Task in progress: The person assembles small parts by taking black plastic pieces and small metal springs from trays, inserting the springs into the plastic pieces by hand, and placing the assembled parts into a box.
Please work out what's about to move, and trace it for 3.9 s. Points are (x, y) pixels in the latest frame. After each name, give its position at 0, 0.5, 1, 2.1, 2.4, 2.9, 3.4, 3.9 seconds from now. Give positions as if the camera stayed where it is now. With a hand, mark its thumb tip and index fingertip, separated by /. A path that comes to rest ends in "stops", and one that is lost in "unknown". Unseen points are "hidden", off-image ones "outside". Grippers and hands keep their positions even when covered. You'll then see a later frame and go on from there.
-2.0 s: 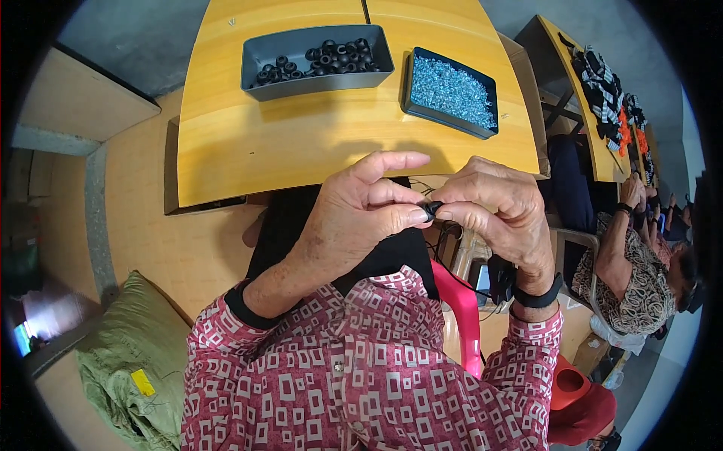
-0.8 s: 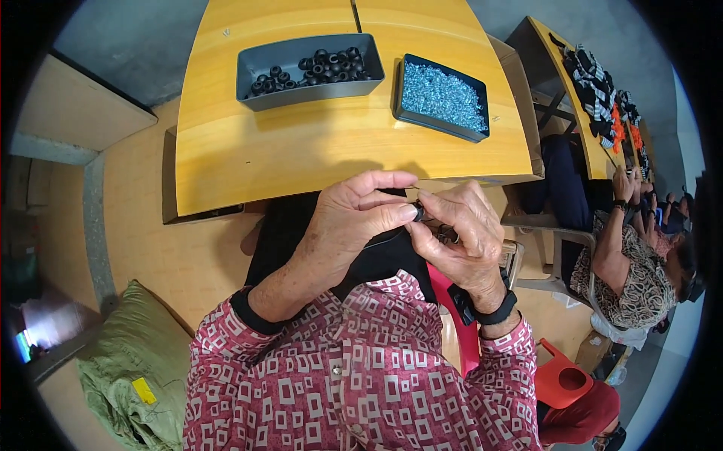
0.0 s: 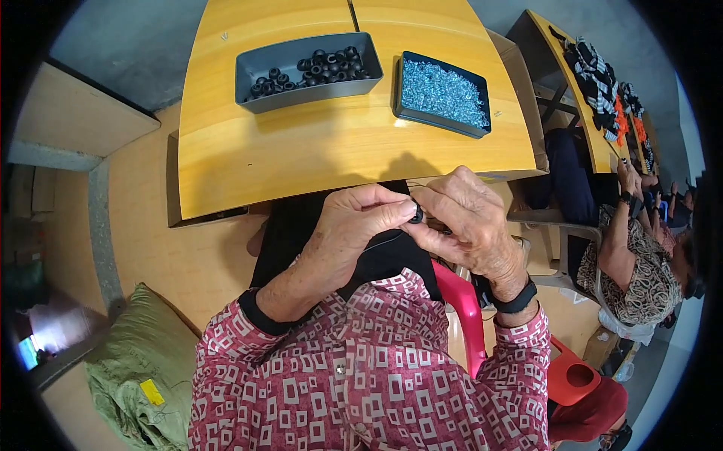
round black plastic housing: (416, 213) (426, 217) (421, 227) (409, 226) (408, 223) (410, 215) (401, 199) (390, 182)
small black plastic plunger: hidden (431, 209) (426, 218) hidden hidden (431, 202) (422, 196) (423, 180)
left hand: (405, 204)/(413, 202) (415, 223)/(421, 218) (411, 229)/(419, 224) (401, 232)/(403, 220) (402, 233)/(402, 222) (402, 226)/(406, 209) (393, 210)/(399, 186) (372, 183)/(385, 176)
right hand: (414, 225)/(420, 195) (421, 221)/(434, 199) (418, 226)/(432, 210) (417, 227)/(422, 206) (414, 231)/(418, 206) (429, 215)/(424, 197) (425, 210)/(418, 190) (427, 192)/(421, 175)

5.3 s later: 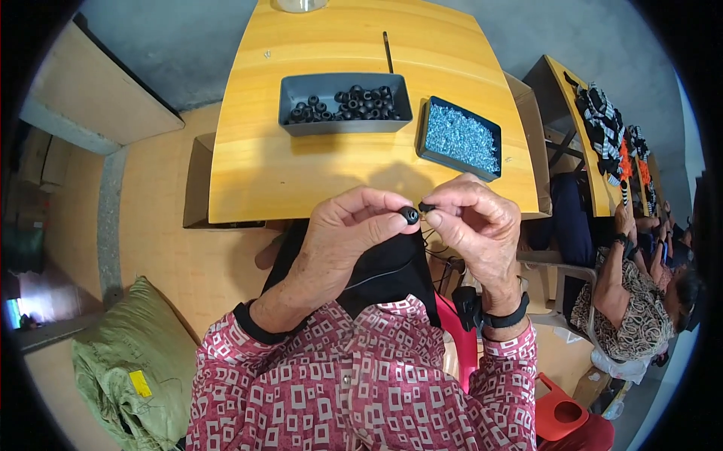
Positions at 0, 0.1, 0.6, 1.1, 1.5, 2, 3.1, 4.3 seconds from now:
round black plastic housing: (409, 214) (408, 215) (416, 221) (422, 227) (423, 230) (422, 231) (424, 239) (420, 235)
small black plastic plunger: (427, 207) (426, 207) (430, 216) (442, 214) (438, 225) (433, 228) stops
left hand: (399, 221)/(405, 206) (399, 222)/(406, 209) (405, 225)/(414, 213) (411, 231)/(419, 218) (410, 232)/(421, 222) (411, 233)/(421, 223) (414, 241)/(424, 233) (410, 240)/(418, 226)
right hand: (429, 221)/(429, 203) (433, 222)/(432, 206) (439, 228)/(436, 214) (449, 228)/(451, 216) (446, 237)/(443, 221) (438, 240)/(438, 220) (439, 243)/(438, 223) (436, 238)/(433, 224)

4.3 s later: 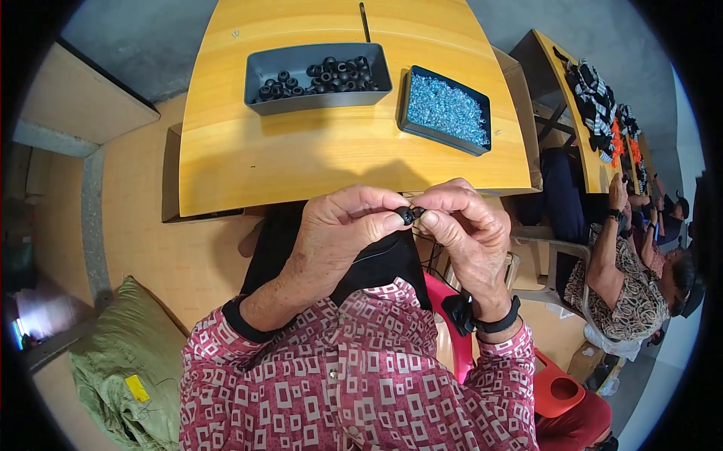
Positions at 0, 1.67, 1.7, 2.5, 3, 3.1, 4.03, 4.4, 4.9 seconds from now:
round black plastic housing: (404, 215) (400, 219) (399, 219) (407, 217) (406, 217) (405, 215) (413, 209) (387, 204) hidden
left hand: (395, 221)/(402, 206) (389, 209)/(400, 205) (388, 209)/(399, 205) (395, 218)/(404, 208) (394, 223)/(401, 213) (396, 223)/(401, 206) (371, 193)/(383, 182) (377, 216)/(381, 191) (161, 181)/(170, 168)
right hand: (423, 219)/(419, 203) (392, 232)/(401, 196) (392, 232)/(400, 196) (402, 225)/(417, 195) (401, 223)/(413, 194) (401, 223)/(414, 195) (406, 206)/(417, 192) (383, 214)/(397, 192) (365, 201)/(360, 184)

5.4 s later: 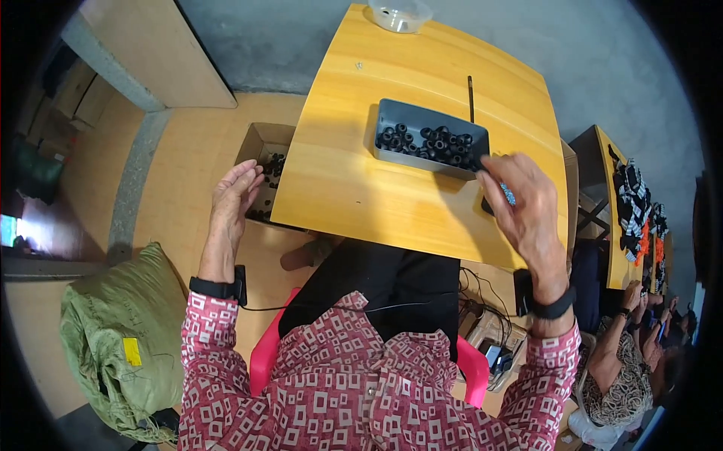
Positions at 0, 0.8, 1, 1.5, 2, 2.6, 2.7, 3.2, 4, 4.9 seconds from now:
round black plastic housing: hidden (399, 197) (398, 213) (393, 215) (392, 213) (405, 205) (408, 204) (431, 213) (472, 225) (498, 245)
small metal spring: hidden hidden hidden hidden hidden hidden hidden hidden (519, 196) (517, 251)
left hand: (249, 171)/(251, 163) (378, 195)/(388, 183) (390, 212)/(399, 204) (384, 210)/(394, 205) (386, 213)/(394, 204) (401, 207)/(406, 197) (404, 205)/(409, 196) (428, 215)/(432, 204) (469, 233)/(473, 215) (494, 256)/(502, 237)
right hand: (484, 177)/(488, 164) (411, 205)/(417, 191) (414, 225)/(417, 216) (432, 150)/(425, 151) (450, 152)/(448, 143) (459, 213)/(459, 196) (475, 216)/(474, 199) (510, 205)/(512, 194) (521, 201)/(519, 194) (515, 258)/(522, 249)

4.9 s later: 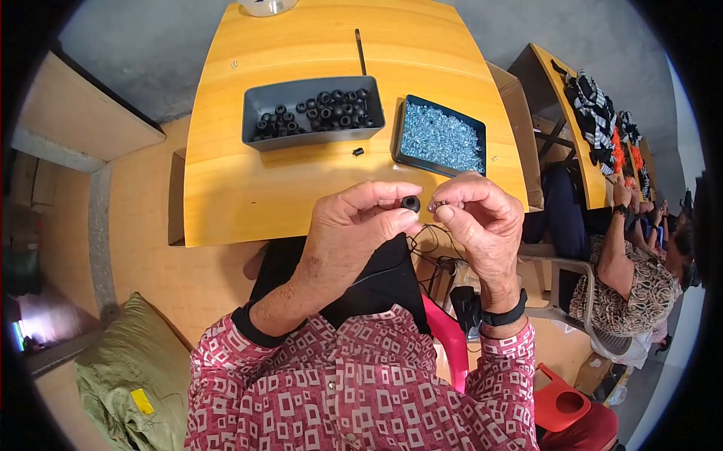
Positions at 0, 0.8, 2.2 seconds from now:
round black plastic housing: (410, 204) (400, 206) (393, 208)
left hand: (407, 219)/(414, 193) (395, 216)/(401, 191) (378, 207)/(385, 201)
right hand: (438, 213)/(441, 201) (432, 224)/(434, 210) (407, 246)/(401, 232)

